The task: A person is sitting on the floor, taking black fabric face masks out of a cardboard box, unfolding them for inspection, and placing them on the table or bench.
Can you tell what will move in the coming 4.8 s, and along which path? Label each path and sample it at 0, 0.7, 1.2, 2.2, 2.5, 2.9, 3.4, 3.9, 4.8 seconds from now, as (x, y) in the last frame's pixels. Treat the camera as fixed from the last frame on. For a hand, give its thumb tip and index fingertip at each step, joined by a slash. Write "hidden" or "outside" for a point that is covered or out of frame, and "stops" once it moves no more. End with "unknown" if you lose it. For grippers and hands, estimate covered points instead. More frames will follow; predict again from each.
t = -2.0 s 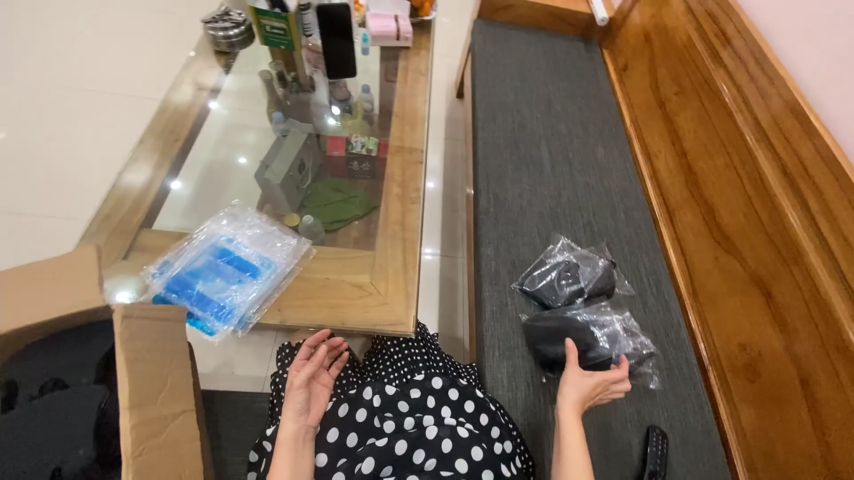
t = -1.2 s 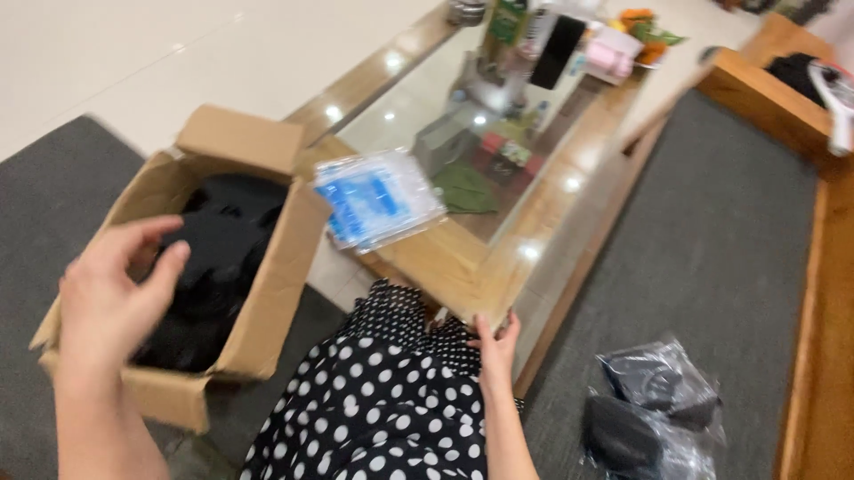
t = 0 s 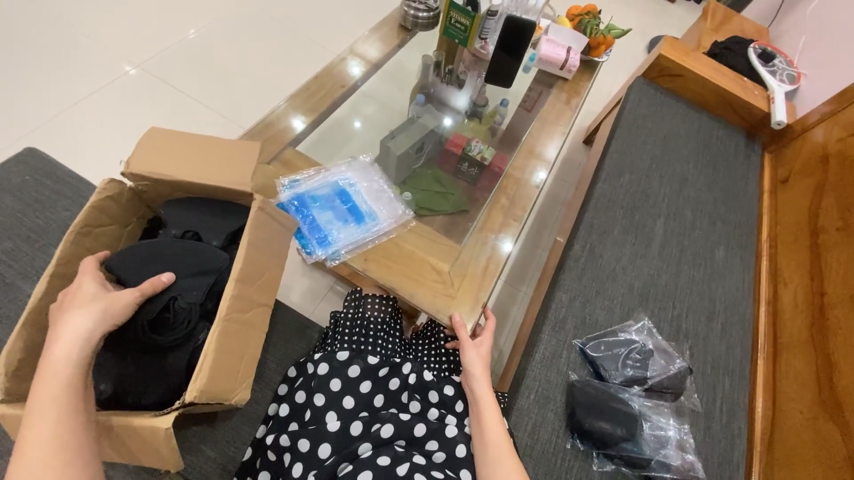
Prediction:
stack of black face masks: (167, 283) (113, 247) (382, 270) (446, 294) (447, 292) (443, 294) (435, 287) (400, 302) (385, 305)
left hand: (170, 280)/(98, 263) (72, 246)/(74, 249) (370, 286)/(365, 252) (437, 307)/(461, 259) (439, 304)/(466, 260) (443, 308)/(458, 259) (441, 336)/(440, 324) (414, 319)/(415, 314) (405, 318)/(406, 307)
right hand: (456, 318)/(482, 306) (456, 316)/(485, 306) (434, 319)/(479, 279) (457, 313)/(471, 284) (458, 311)/(466, 289) (455, 313)/(456, 296) (455, 309)/(460, 289) (426, 327)/(449, 295) (459, 303)/(461, 302)

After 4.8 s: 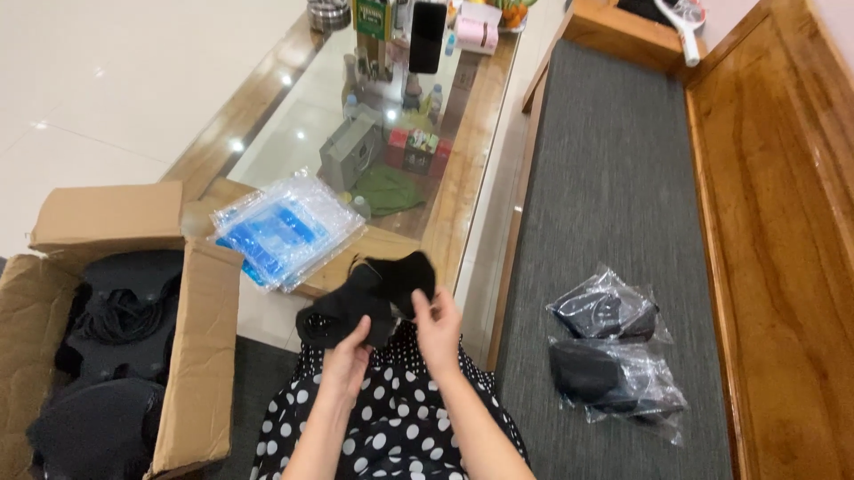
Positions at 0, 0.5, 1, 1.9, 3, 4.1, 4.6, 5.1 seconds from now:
black fabric face mask: (403, 280) (422, 272) (422, 272) (422, 273) (422, 273) hidden hidden hidden
black fabric face mask: hidden hidden hidden hidden (351, 303) (422, 271) stops
left hand: (367, 324)/(367, 312) (357, 324)/(344, 306) (355, 326)/(351, 309) (357, 328)/(352, 312) (358, 329)/(353, 311) (353, 329)/(347, 312) (356, 329)/(349, 312) (358, 334)/(354, 317)
right hand: (416, 297)/(418, 295) (434, 284)/(445, 277) (433, 288)/(441, 273) (375, 320)/(378, 292) (380, 313)/(382, 303) (436, 286)/(449, 271) (431, 286)/(446, 269) (372, 320)/(376, 289)

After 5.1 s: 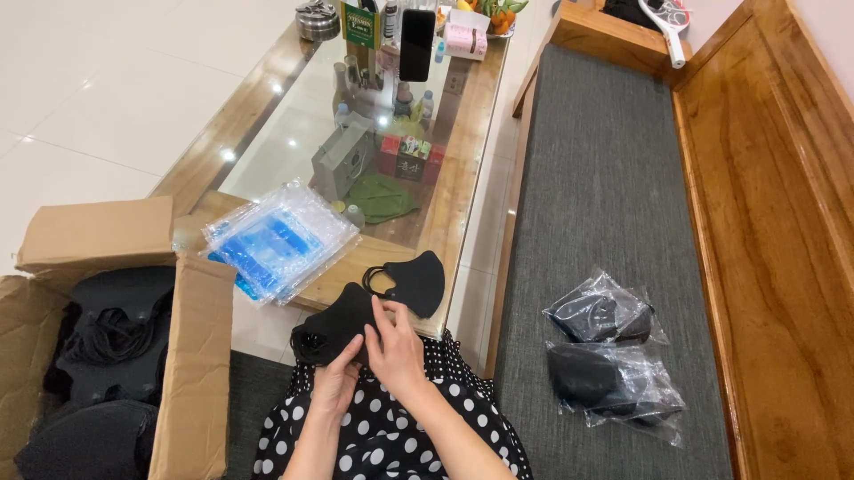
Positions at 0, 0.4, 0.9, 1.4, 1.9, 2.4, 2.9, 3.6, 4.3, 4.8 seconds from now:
black fabric face mask: hidden hidden (343, 317) (345, 327) (413, 277) stops
right hand: (370, 330)/(373, 299) (369, 331)/(372, 301) (367, 331)/(368, 321) (378, 321)/(374, 314) (430, 287)/(434, 284) (434, 287)/(439, 283) (425, 295)/(434, 282) (423, 296)/(431, 282) (372, 328)/(374, 299) (370, 331)/(373, 300)

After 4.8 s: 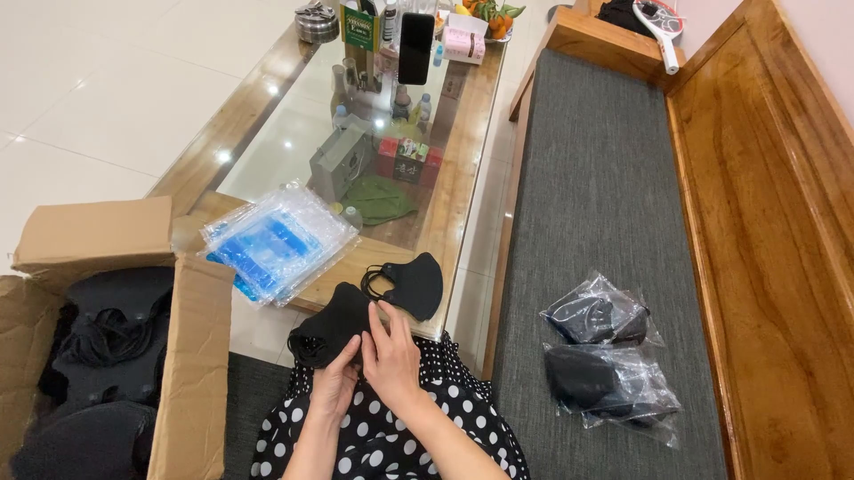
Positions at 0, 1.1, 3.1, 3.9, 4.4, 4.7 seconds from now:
right hand: (367, 335)/(371, 305) (433, 291)/(435, 289) unknown

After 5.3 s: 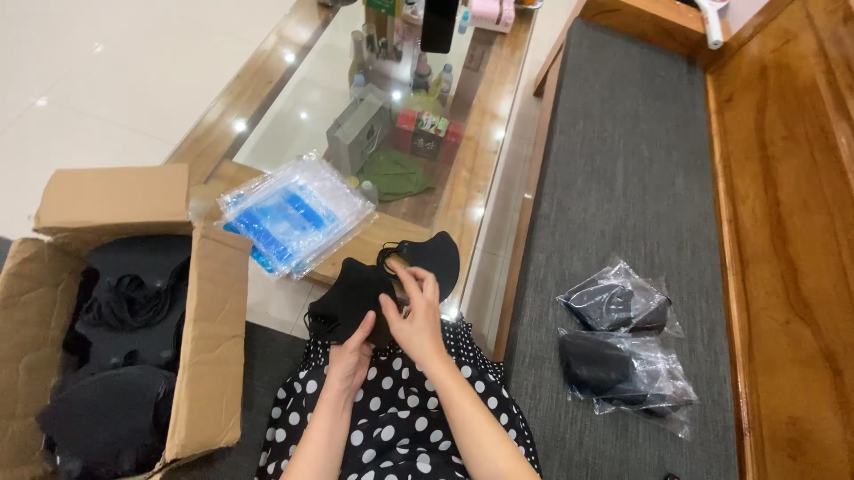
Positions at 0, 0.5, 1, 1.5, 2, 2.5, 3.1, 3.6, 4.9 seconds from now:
black fabric face mask: hidden (359, 303) (376, 275) (431, 261) (430, 260) (430, 258) (434, 260) (434, 260) hidden
black fabric face mask: hidden hidden hidden hidden hidden hidden hidden (360, 299) (433, 260)
left hand: (370, 320)/(365, 302) (377, 324)/(373, 306) (367, 319)/(365, 305) (363, 319)/(359, 304) (367, 319)/(363, 304) (366, 318)/(362, 304) (381, 329)/(380, 316) (367, 318)/(364, 305) (367, 321)/(361, 305)
right hand: (385, 300)/(393, 264) (373, 295)/(376, 287) (405, 294)/(407, 286) (447, 281)/(453, 273) (443, 282)/(449, 268) (441, 282)/(444, 266) (390, 295)/(387, 273) (380, 316)/(384, 300) (449, 278)/(458, 265)

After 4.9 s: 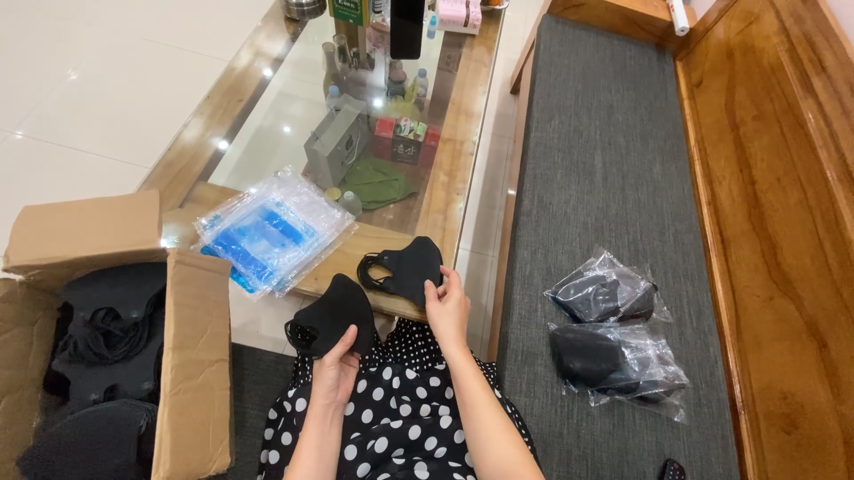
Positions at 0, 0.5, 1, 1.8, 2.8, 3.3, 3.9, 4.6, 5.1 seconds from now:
black fabric face mask: hidden hidden hidden hidden (341, 313) (411, 269) stops
left hand: (351, 334)/(344, 318) (353, 335)/(346, 319) (350, 332)/(346, 318) (369, 342)/(364, 324) (357, 337)/(351, 319) (344, 334)/(342, 320) (350, 335)/(347, 322) (349, 334)/(344, 318) (364, 338)/(357, 319)
right hand: (431, 285)/(439, 270) (427, 287)/(433, 269) (427, 287)/(434, 268) (371, 305)/(369, 279) (372, 322)/(371, 308) (430, 285)/(433, 279) (430, 286)/(440, 269) (429, 286)/(436, 268) (402, 294)/(401, 280)

